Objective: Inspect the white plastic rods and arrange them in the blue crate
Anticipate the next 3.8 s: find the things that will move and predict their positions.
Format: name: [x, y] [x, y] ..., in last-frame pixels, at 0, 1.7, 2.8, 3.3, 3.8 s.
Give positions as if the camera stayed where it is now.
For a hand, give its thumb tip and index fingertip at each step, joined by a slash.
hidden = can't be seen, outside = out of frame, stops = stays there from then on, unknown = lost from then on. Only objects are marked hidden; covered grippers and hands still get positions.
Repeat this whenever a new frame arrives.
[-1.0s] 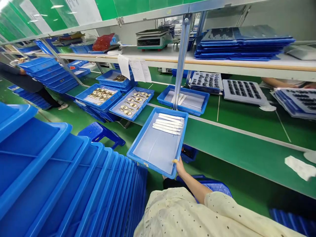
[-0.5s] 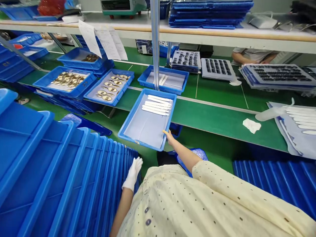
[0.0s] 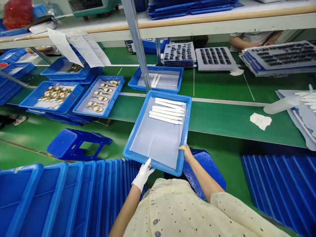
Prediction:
blue tray with a row of white rods: [159, 132] [197, 126] [205, 112] [183, 101] [165, 92]
blue tray with three white rods: [157, 80] [157, 75] hidden [174, 66] [163, 67]
left hand: [151, 159]/[152, 159] [159, 91]/[161, 96] unknown
right hand: [180, 147]/[180, 143] [185, 149]/[183, 153] [225, 124]/[227, 124] unknown

